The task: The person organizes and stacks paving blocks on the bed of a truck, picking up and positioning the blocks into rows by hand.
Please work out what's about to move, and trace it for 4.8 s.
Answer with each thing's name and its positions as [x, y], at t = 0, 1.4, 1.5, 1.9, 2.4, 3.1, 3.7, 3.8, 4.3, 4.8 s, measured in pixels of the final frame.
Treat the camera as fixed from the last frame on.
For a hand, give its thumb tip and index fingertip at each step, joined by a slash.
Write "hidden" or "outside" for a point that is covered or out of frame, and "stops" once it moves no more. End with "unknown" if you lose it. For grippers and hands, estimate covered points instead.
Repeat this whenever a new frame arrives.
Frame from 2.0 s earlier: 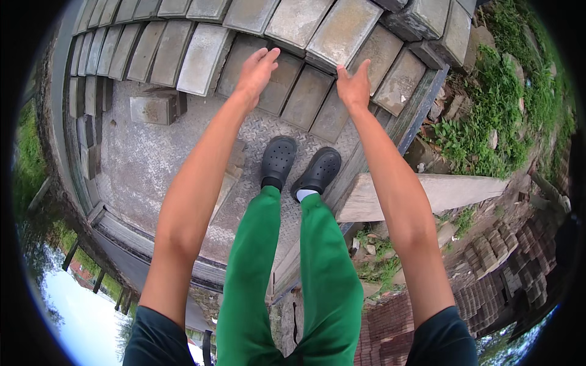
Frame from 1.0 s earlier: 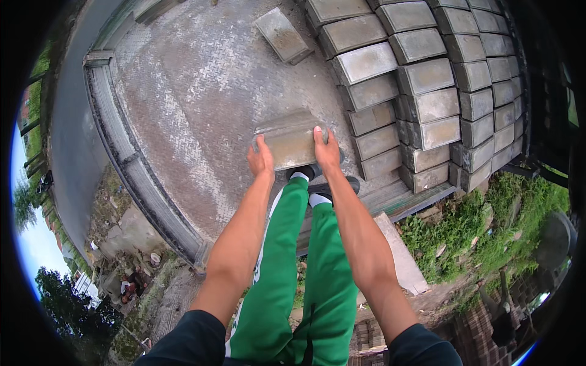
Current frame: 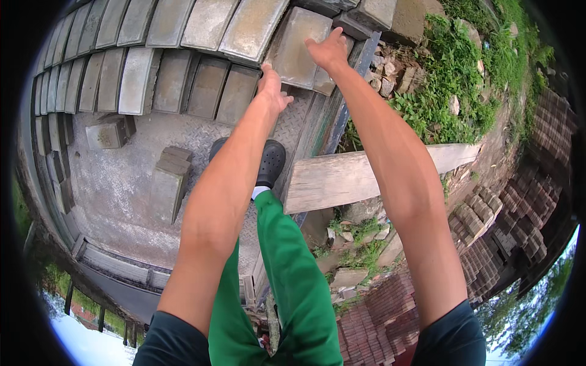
tan-stained gray paving block: [300, 48] [297, 44] [286, 44] stops
dark gray paving block: [167, 194] [167, 194] [167, 194] [167, 194] [166, 194] [213, 196] [326, 70] stops
left hand: [265, 63]/[270, 78] [276, 60]/[270, 71] [261, 64]/[258, 74] [138, 175]/[133, 173] [149, 202]/[170, 198] [187, 197]/[202, 188] [298, 89]/[307, 101] [300, 86]/[307, 99] [295, 94]/[286, 101] [162, 226]/[159, 226]
right hand: [308, 38]/[342, 30] [296, 58]/[324, 37] [287, 58]/[322, 40] [233, 119]/[245, 110] [156, 172]/[183, 159] [229, 170]/[257, 163] [339, 50]/[361, 46] [333, 64]/[363, 53] [316, 99]/[324, 70] [219, 178]/[234, 163]

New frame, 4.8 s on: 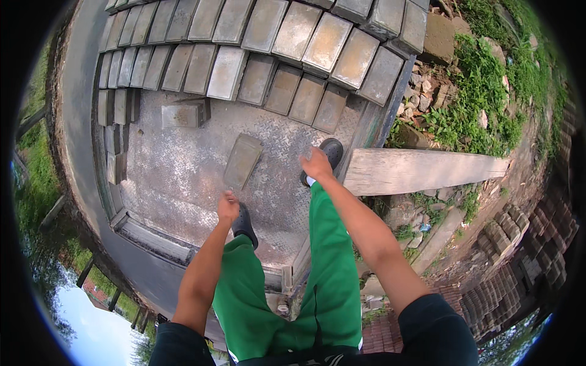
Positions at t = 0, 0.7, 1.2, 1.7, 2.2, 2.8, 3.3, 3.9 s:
gray-brown paving block: [242, 161] [242, 161] [249, 167] [246, 166] [268, 187] [340, 164] [357, 133] [359, 119]
left hand: [236, 195]/[231, 196] [246, 179]/[233, 169] [270, 142]/[261, 125] [273, 148]/[262, 129] [293, 173]/[284, 151] [295, 140]/[289, 121] [262, 150]/[247, 130] [261, 152]/[248, 132]
right hand: [300, 157]/[311, 148] [255, 196]/[265, 194] [238, 174]/[261, 168] [241, 170]/[265, 167] [271, 187]/[276, 178] [347, 173]/[347, 159] [366, 138]/[360, 139] [368, 127]/[359, 129]

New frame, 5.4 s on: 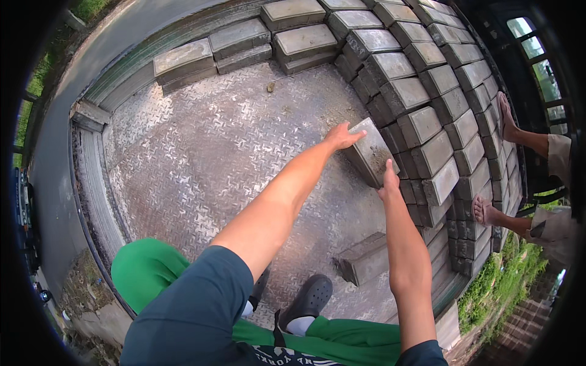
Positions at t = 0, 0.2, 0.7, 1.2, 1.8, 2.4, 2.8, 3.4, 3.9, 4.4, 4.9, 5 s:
whitish paving block with dirt patch: [374, 150] [376, 152] [356, 170] [331, 196] [340, 145] [304, 129] [319, 79] [326, 79] [322, 76] stops
brownish paving block: hidden hidden [374, 156] [374, 156] [374, 156] [374, 156] [374, 156] [374, 156] [374, 156] [375, 166] [376, 169] [365, 170]
left hand: [366, 135]/[345, 124] [369, 143]/[353, 134] [356, 160]/[329, 150] [324, 188]/[296, 176] [332, 163]/[322, 131] [290, 127]/[272, 130] [298, 93]/[294, 100] [313, 90]/[310, 89] [360, 148]/[350, 126] [342, 164]/[380, 151] [350, 170]/[382, 156] [341, 173]/[372, 156]
right hand: [389, 159]/[386, 169] [392, 165]/[390, 180] [390, 178]/[375, 186] [366, 193]/[351, 196] [337, 173]/[318, 188] [307, 131]/[315, 141] [313, 91]/[331, 96] [327, 108]/[337, 103] [384, 197]/[385, 201] [372, 171]/[385, 186] [369, 169]/[381, 183] [362, 172]/[369, 186]

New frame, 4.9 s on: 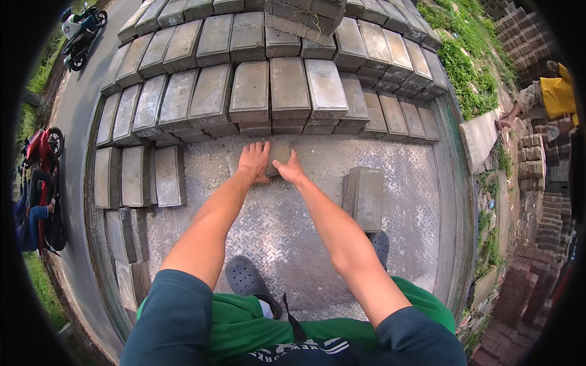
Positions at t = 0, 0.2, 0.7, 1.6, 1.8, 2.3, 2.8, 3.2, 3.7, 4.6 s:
brownish paving block: [274, 159] [270, 173] [267, 202] [384, 116] [374, 105] stops
left hand: [265, 182]/[266, 143] [263, 195]/[261, 156] [275, 195]/[234, 188] [394, 126]/[364, 115] [382, 134]/[365, 109] [365, 135]/[354, 100] [360, 133]/[363, 100] [350, 138]/[349, 108] [345, 122]/[346, 110] [382, 177]/[355, 171]
right hand: [273, 162]/[295, 149] [271, 172]/[291, 163] [272, 182]/[284, 176] [387, 128]/[389, 126] [375, 123]/[387, 112] [372, 133]/[382, 108] [372, 134]/[385, 109] [371, 134]/[389, 113] [370, 130]/[390, 116] [375, 204]/[365, 213]

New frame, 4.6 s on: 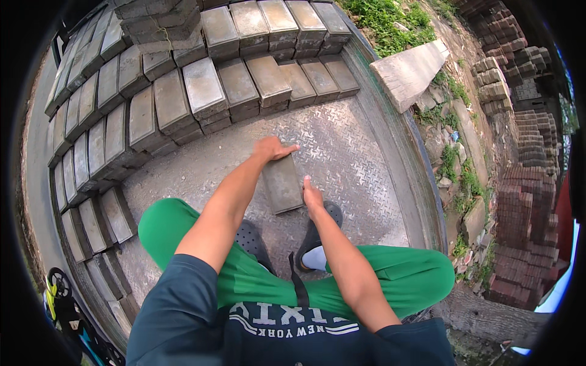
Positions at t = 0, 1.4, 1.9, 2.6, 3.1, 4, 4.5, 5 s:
olive-gray paving block: [282, 183] [324, 134] [298, 68] stops
mottled gray paving block: hidden [280, 185] [280, 185] [280, 185] [280, 185] [280, 188] [277, 198] [322, 103]
left hand: [298, 147]/[275, 150] [334, 109]/[312, 107] [312, 78]/[303, 66] [323, 86]/[313, 73] [304, 87]/[301, 76] [288, 160]/[269, 155] [294, 170]/[268, 162] [329, 62]/[303, 64]
right hand: [305, 176]/[302, 187] [342, 152]/[326, 147] [313, 88]/[321, 106] [300, 104]/[319, 91] [300, 101]/[317, 92] [296, 188]/[299, 197] [294, 191]/[300, 212] [354, 120]/[337, 122]

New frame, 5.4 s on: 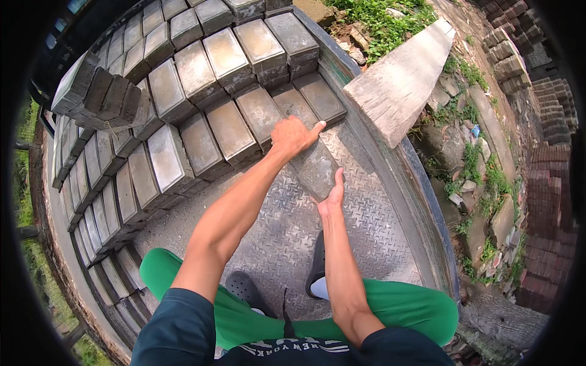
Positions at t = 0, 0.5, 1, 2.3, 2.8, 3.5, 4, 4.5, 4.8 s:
mottled gray paving block: [314, 165] [307, 125] [293, 101] stops
white-topped gray paving block: [75, 83] [75, 83] [75, 83] [75, 83] [75, 83] [79, 79] [91, 69] [84, 80] [62, 117]
left hand: [320, 122]/[290, 129] [292, 119]/[262, 97] [277, 138]/[241, 112] [259, 160]/[232, 120] [253, 157]/[236, 120] [57, 108]/[56, 112] [66, 81]/[75, 86] [54, 106]/[64, 109] [37, 156]/[44, 153]
right hand: [341, 168]/[323, 165] [334, 136]/[334, 148] [304, 109]/[322, 129] [277, 146]/[275, 121] [278, 146]/[273, 122] [93, 56]/[121, 46] [81, 65]/[109, 54] [80, 59]/[100, 52] [50, 102]/[73, 78]

